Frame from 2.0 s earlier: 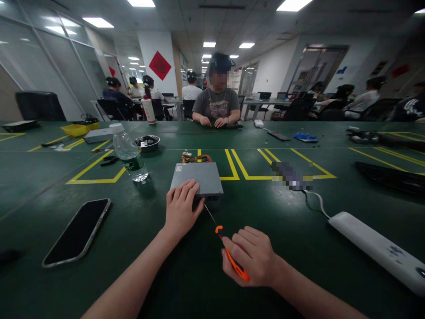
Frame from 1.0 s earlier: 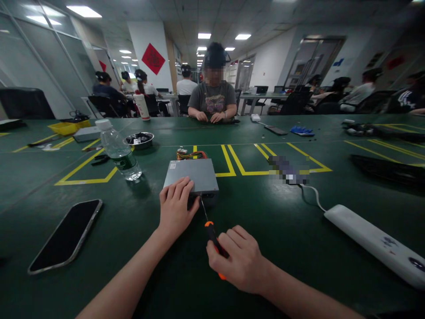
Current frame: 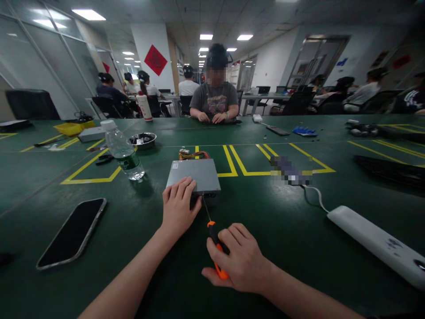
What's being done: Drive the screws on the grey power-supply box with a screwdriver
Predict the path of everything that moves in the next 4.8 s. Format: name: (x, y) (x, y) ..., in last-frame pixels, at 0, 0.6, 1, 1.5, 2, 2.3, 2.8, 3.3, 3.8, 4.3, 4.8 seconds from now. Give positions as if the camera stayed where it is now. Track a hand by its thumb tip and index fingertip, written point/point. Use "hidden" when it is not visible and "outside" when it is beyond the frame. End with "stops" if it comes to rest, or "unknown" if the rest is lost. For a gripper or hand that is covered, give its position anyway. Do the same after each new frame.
right hand: (205, 268)/(208, 245) (208, 261)/(209, 241) (213, 260)/(209, 249) (216, 259)/(211, 249) (216, 259)/(210, 249) (213, 253)/(213, 237) (213, 253)/(212, 237) (211, 256)/(207, 240) (209, 251)/(207, 237) (216, 243)/(218, 232) (217, 245)/(216, 234)

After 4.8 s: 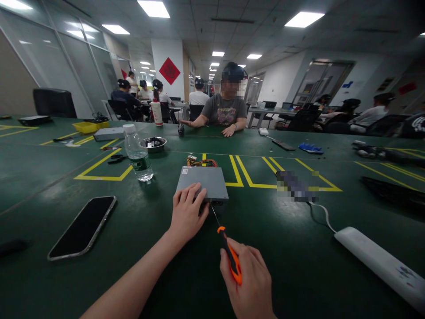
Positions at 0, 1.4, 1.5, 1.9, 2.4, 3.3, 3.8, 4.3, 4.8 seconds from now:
orange and black screwdriver: (225, 241) (242, 243) (241, 242) (243, 242) (239, 243) stops
right hand: (227, 252)/(225, 241) (243, 254)/(239, 245) (243, 253)/(239, 245) (244, 252)/(240, 244) (233, 258)/(235, 244) (239, 254)/(242, 242) (236, 257)/(238, 244) (236, 257)/(236, 249) (239, 256)/(235, 249)

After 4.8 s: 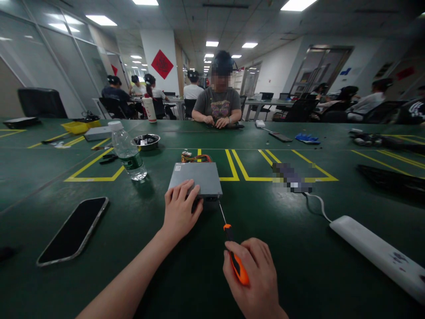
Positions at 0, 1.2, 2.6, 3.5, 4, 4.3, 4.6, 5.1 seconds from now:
orange and black screwdriver: (231, 239) (232, 240) (229, 241) (233, 241) (226, 252) (225, 241) (223, 237) (212, 238)
right hand: (231, 252)/(227, 246) (226, 253)/(231, 242) (231, 252)/(224, 246) (233, 253)/(228, 252) (236, 260)/(229, 267) (228, 254)/(221, 251) (225, 248)/(219, 247) (212, 248)/(204, 247)

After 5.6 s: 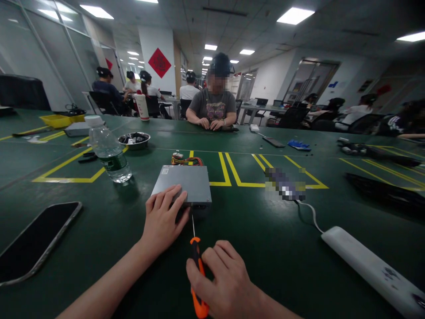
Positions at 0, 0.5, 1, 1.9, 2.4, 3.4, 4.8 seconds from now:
right hand: (196, 271)/(187, 265) (198, 283)/(190, 279) (204, 283)/(196, 268) (192, 294)/(193, 261) (192, 290)/(189, 277) (196, 280)/(193, 268) (192, 292)/(192, 268)

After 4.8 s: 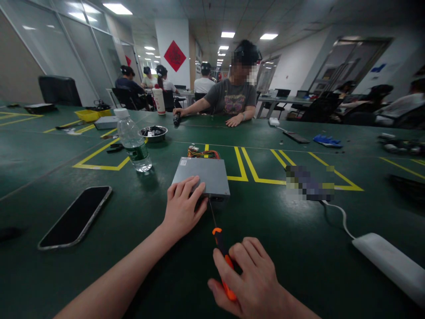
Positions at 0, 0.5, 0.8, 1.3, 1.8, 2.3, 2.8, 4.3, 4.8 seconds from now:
orange and black screwdriver: (220, 245) (220, 246) (216, 246) (243, 252) (245, 247) (240, 247) stops
right hand: (214, 276)/(214, 255) (219, 269)/(213, 263) (219, 267)/(209, 264) (244, 271)/(241, 268) (246, 263)/(241, 261) (235, 271)/(233, 259) (234, 269)/(236, 259) (239, 263)/(235, 258) (239, 263)/(235, 265)

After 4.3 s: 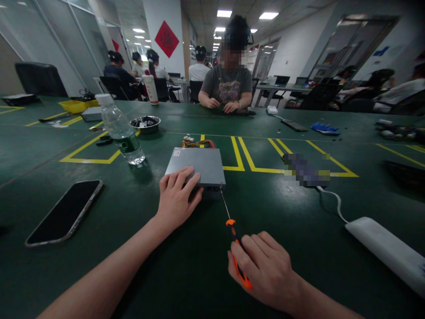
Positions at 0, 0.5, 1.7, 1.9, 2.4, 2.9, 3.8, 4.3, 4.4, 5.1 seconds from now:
orange and black screwdriver: (235, 236) (235, 237) (238, 235) (237, 236) (239, 234) (239, 235) (237, 236) (236, 237) (236, 237) (227, 244)
right hand: (234, 252)/(230, 247) (234, 251)/(230, 254) (237, 251)/(235, 246) (238, 251)/(235, 254) (238, 249)/(236, 246) (234, 254)/(235, 242) (233, 255)/(232, 241) (235, 249)/(232, 256) (235, 251)/(231, 255) (229, 260)/(225, 257)

